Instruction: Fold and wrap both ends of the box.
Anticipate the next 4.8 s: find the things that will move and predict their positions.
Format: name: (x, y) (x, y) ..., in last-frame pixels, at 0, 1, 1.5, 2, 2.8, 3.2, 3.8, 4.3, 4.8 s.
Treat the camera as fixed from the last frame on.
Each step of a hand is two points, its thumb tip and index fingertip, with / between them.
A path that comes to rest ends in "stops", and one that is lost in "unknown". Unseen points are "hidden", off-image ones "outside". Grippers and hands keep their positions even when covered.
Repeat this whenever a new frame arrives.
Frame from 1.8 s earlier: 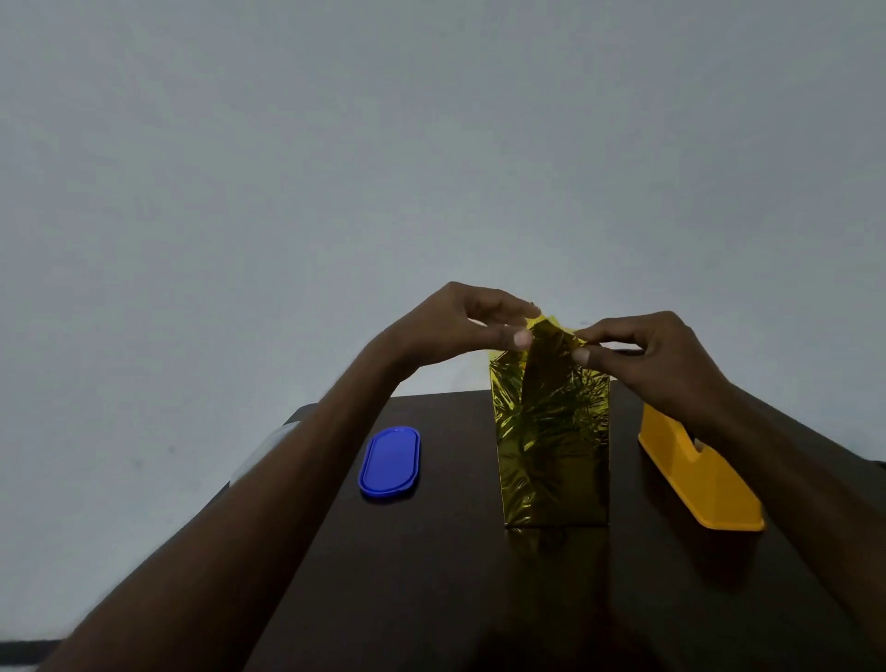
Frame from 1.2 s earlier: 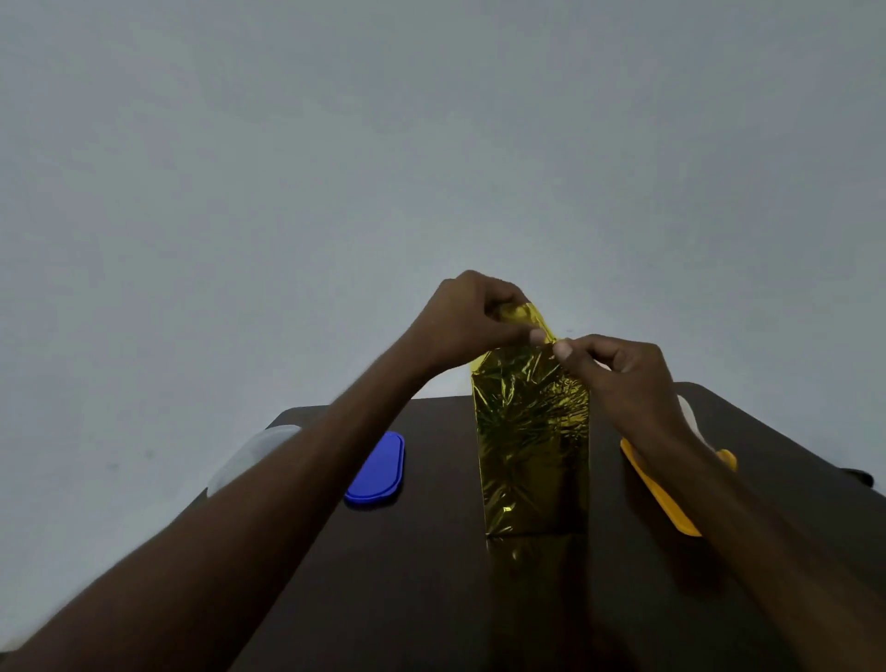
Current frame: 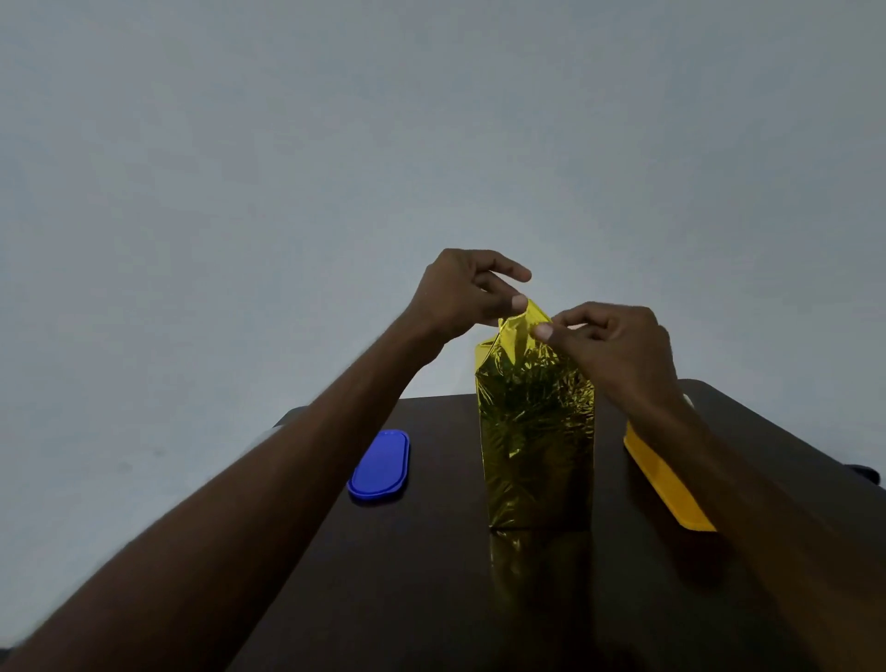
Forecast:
left hand: (524, 303)/(522, 282) (505, 313)/(504, 310) (509, 310)/(503, 315) (510, 304)/(504, 310) (506, 319)/(508, 325) (509, 326)/(511, 329) (510, 333)/(509, 335) (506, 337)/(517, 333) (498, 343)/(514, 331)
right hand: (540, 321)/(550, 324) (516, 293)/(521, 297) (518, 288)/(523, 290) (557, 335)/(555, 338) (550, 337)/(554, 338) (551, 341)/(555, 344) (558, 342)/(557, 333) (562, 337)/(538, 332) (565, 338)/(537, 328)

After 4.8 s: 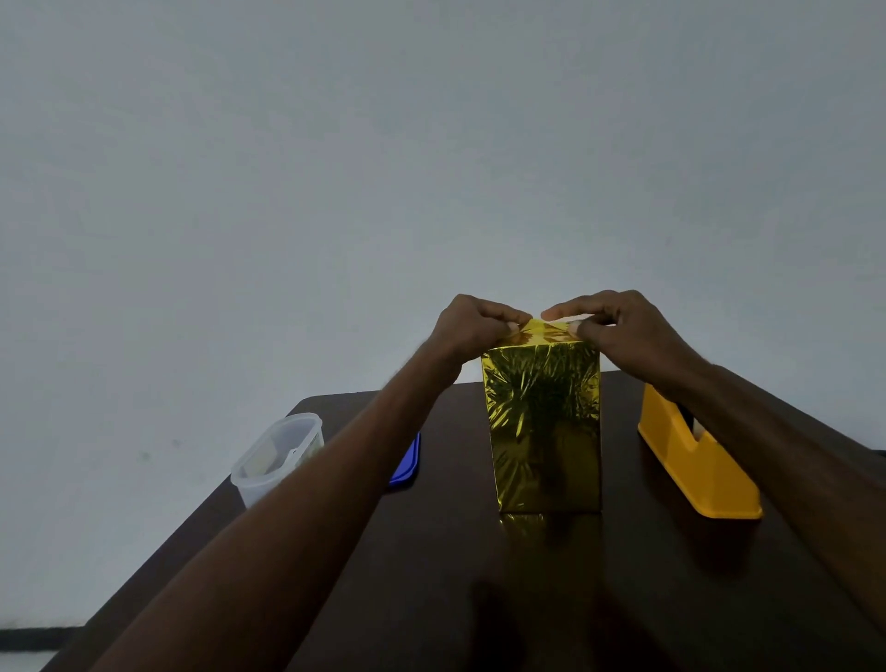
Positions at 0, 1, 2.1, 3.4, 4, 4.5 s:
box wrapped in gold foil: (544, 423) (544, 421) (567, 422) stops
piece of clear tape: hidden hidden hidden hidden (739, 452) (730, 404)
left hand: (508, 329)/(524, 316) (505, 315)/(508, 308) (583, 360)/(553, 323) stops
right hand: (577, 323)/(547, 313) (571, 323)/(545, 321) (645, 318)/(624, 330) (744, 445)/(753, 451) (738, 452)/(742, 472) (725, 413)/(728, 420)

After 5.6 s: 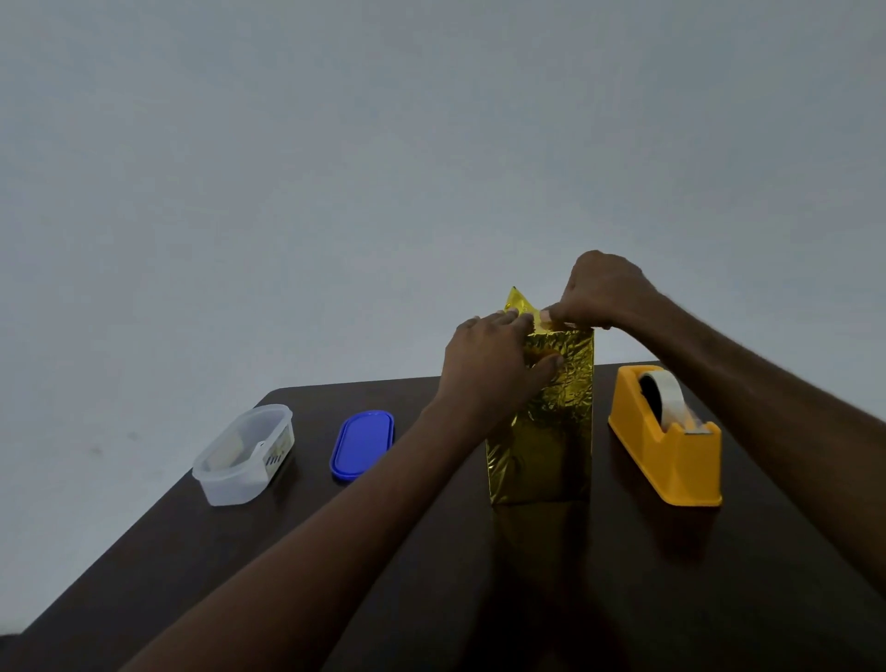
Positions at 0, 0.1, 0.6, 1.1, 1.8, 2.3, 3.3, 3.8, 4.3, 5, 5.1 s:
piece of clear tape: hidden hidden hidden hidden hidden hidden (676, 469) (600, 288) (504, 303) hidden hidden
left hand: (560, 351)/(529, 316) (560, 354)/(529, 317) (560, 351)/(528, 316) (561, 352)/(528, 310) (560, 352)/(527, 307) (560, 352)/(527, 312) (564, 354)/(531, 311) (561, 357)/(529, 309) (573, 365)/(529, 310) stops
right hand: (550, 316)/(577, 311) (550, 317)/(581, 315) (538, 315)/(558, 326) (565, 306)/(569, 321) (691, 416)/(708, 409) (699, 403)/(711, 411) (692, 467)/(686, 475) (607, 284)/(606, 291) (498, 303)/(503, 299) (494, 330)/(487, 315) (491, 327)/(477, 297)

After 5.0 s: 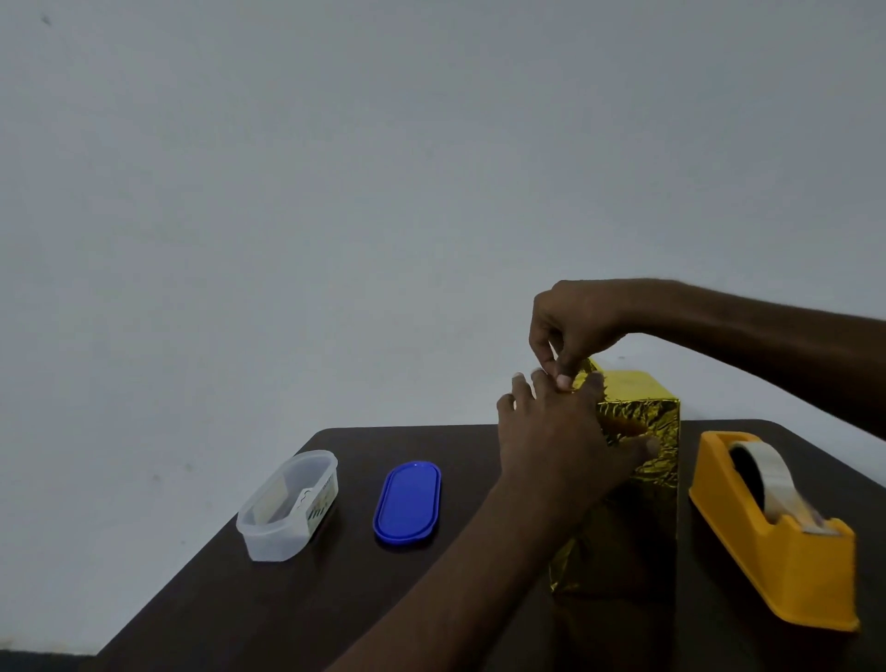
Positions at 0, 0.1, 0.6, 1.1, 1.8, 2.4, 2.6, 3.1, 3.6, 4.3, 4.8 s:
left hand: (654, 438)/(599, 369) (654, 442)/(599, 371) (656, 441)/(603, 368) (657, 449)/(610, 366) (648, 449)/(604, 362) (654, 455)/(610, 368) (658, 444)/(602, 364) (552, 375)/(531, 347) (552, 364)/(536, 379) (574, 372)/(579, 356) (597, 333)/(597, 336)
right hand: (557, 390)/(549, 373) (553, 387)/(537, 352) (569, 376)/(576, 360) (558, 374)/(557, 363) (569, 384)/(564, 368) (591, 345)/(595, 327) (600, 336)/(602, 341) (623, 390)/(594, 377) (545, 431)/(591, 385) (649, 432)/(625, 392) (631, 392)/(630, 411)

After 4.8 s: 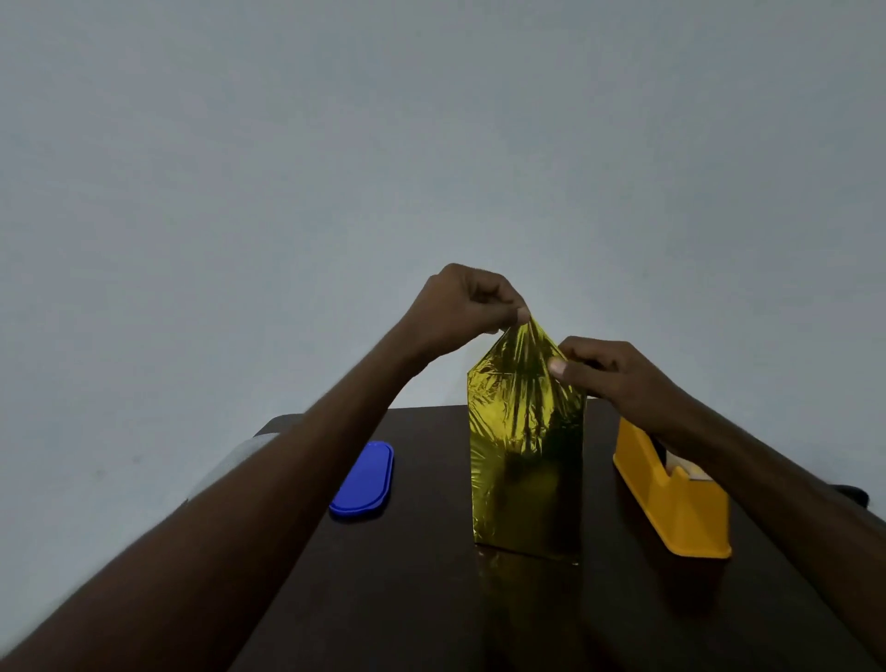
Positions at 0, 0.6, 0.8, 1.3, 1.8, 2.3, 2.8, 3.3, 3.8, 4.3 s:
left hand: (523, 313)/(523, 316) (521, 322)/(519, 330) (524, 332)/(521, 338) (522, 356)/(515, 354) (487, 340)/(507, 335) (532, 390)/(514, 354) (538, 386)/(517, 349) (539, 392)/(516, 351) (554, 389)/(526, 350) (552, 388)/(527, 351)
right hand: (550, 364)/(550, 381) (556, 358)/(545, 375) (560, 358)/(547, 350) (563, 362)/(537, 362) (566, 357)/(536, 360) (573, 355)/(536, 361) (572, 354)/(535, 360) (639, 371)/(626, 395) (700, 460)/(719, 460) (723, 459)/(723, 476)

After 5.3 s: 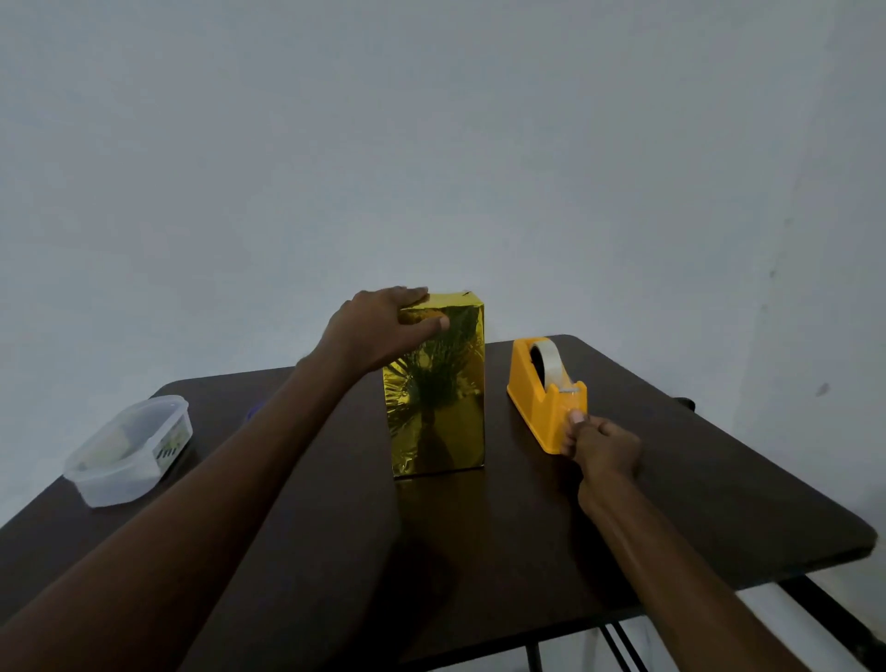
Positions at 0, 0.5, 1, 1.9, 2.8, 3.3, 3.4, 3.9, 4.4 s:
piece of clear tape: (573, 410) (555, 373) (435, 278) (423, 290) hidden hidden hidden hidden hidden
left hand: (444, 319)/(424, 290) (450, 317)/(429, 286) (445, 318)/(423, 286) (445, 316)/(425, 293) (444, 312)/(418, 302) (431, 272)/(405, 292) (437, 285)/(403, 293) (409, 267)/(422, 286) (435, 285)/(405, 299)
right hand: (575, 413)/(573, 420) (562, 372)/(555, 380) (437, 274)/(446, 281) (417, 283)/(444, 276) (426, 288)/(443, 302) (443, 280)/(442, 291) (447, 286)/(444, 293) (451, 293)/(447, 299) (451, 293)/(448, 301)

